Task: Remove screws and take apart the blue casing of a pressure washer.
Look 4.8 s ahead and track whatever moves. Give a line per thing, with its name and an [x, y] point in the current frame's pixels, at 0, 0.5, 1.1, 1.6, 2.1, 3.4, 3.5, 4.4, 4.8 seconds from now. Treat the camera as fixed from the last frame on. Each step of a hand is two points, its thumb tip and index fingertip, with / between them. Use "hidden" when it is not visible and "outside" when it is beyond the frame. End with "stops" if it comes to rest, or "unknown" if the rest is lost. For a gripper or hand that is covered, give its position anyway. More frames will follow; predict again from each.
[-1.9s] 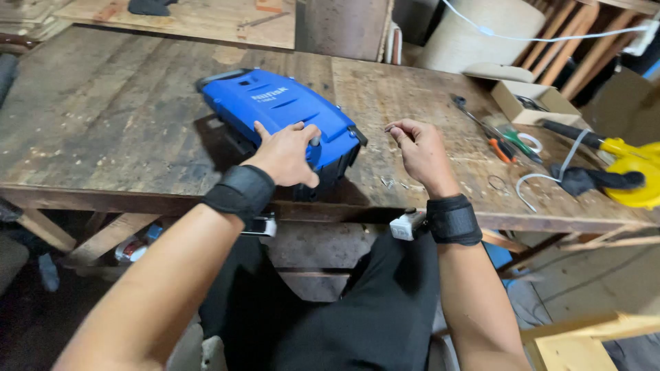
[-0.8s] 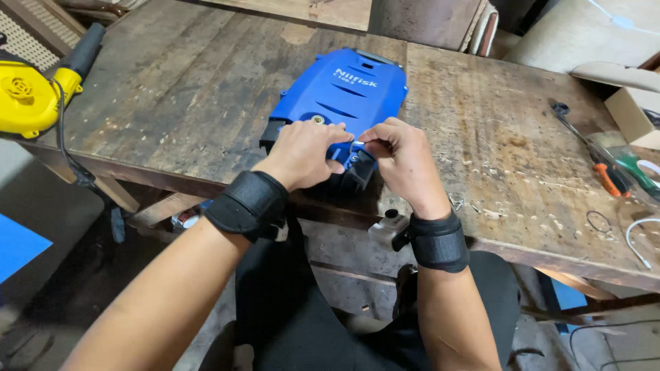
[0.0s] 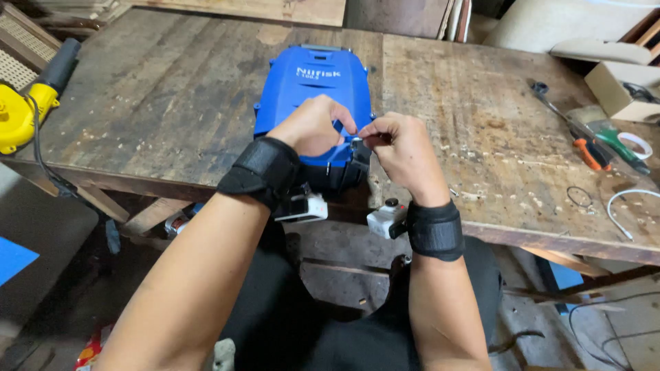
silver hex key: [358, 138] [355, 139] [354, 138] [362, 142] [363, 139] [357, 131] [357, 131] [364, 125] [330, 162]
left hand: [342, 144]/[351, 131] [347, 143]/[349, 138] [346, 142]/[349, 138] [344, 141]/[347, 141] [342, 144]/[346, 141] [345, 142]/[354, 131] [345, 142]/[353, 133] [346, 130]/[347, 125] [343, 142]/[342, 148]
right hand: [372, 142]/[364, 133] [366, 142]/[357, 133] [364, 141]/[357, 133] [386, 155]/[373, 144] [387, 143]/[377, 136] [361, 136]/[354, 116] [362, 136]/[354, 117] [366, 139]/[360, 129] [350, 172]/[355, 170]

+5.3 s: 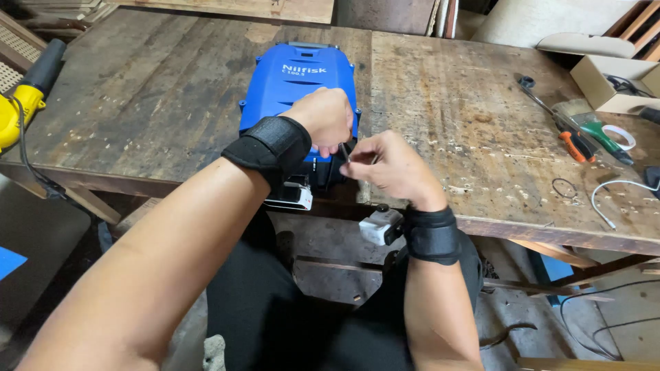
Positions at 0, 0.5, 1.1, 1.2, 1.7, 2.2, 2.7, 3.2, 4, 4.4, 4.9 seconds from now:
silver hex key: [344, 153] [362, 130] [362, 118] [357, 113] [345, 135] [332, 157] [341, 143] [336, 115] [342, 116] [333, 116] [338, 119]
left hand: [343, 133]/[343, 143] [334, 132]/[347, 137] [338, 130]/[345, 132] [336, 130]/[342, 132] [342, 127]/[337, 131] [335, 128]/[337, 131] [341, 123]/[340, 132] [338, 114]/[342, 84] [343, 120]/[341, 86] [337, 122]/[332, 99] [344, 121]/[327, 113]
right hand: [346, 170]/[358, 173] [369, 127]/[371, 133] [372, 125]/[369, 121] [372, 125]/[369, 121] [369, 128]/[366, 125] [339, 167]/[347, 166] [349, 157]/[354, 165] [341, 137]/[340, 137] [344, 137]/[341, 130] [339, 129]/[341, 109] [342, 113]/[342, 105]

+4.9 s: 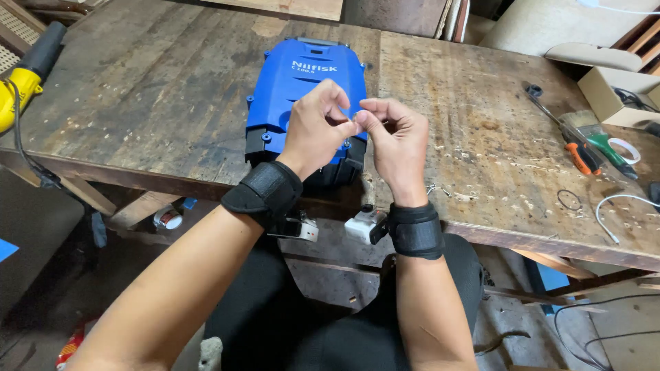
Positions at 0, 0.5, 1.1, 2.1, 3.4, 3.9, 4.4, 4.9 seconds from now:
left hand: [360, 122]/[344, 113] [354, 132]/[355, 130] [357, 129]/[339, 133] [358, 132]/[341, 136] [355, 137]/[353, 132] [358, 136]/[341, 139] stops
right hand: [360, 114]/[360, 106] [363, 113]/[364, 110] [351, 125]/[355, 107] [347, 128]/[355, 117] [348, 130]/[354, 128] [346, 131]/[354, 128] stops

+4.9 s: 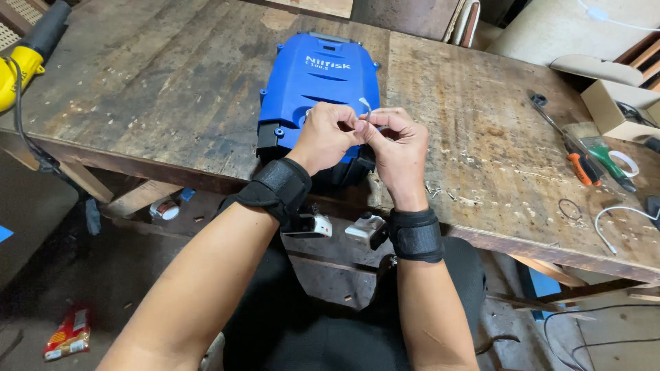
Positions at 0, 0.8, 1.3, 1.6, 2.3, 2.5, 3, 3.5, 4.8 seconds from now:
silver hex key: [366, 107] [434, 106] [527, 123] [506, 120] [528, 159] [518, 160] [524, 159] [431, 193] [424, 249]
left hand: [368, 133]/[355, 133] [363, 139]/[367, 132] [366, 134]/[357, 130] [389, 123]/[359, 123] [426, 173]/[429, 170] [425, 174]/[425, 171] [441, 187]/[442, 174] [399, 177]/[399, 161] unknown
right hand: [360, 125]/[364, 121] [428, 110]/[430, 106] [547, 120]/[546, 123] [528, 120]/[528, 120] [566, 144]/[567, 144] [563, 145]/[564, 144] [563, 147]/[566, 146] [456, 174]/[458, 173] [608, 167]/[632, 164]

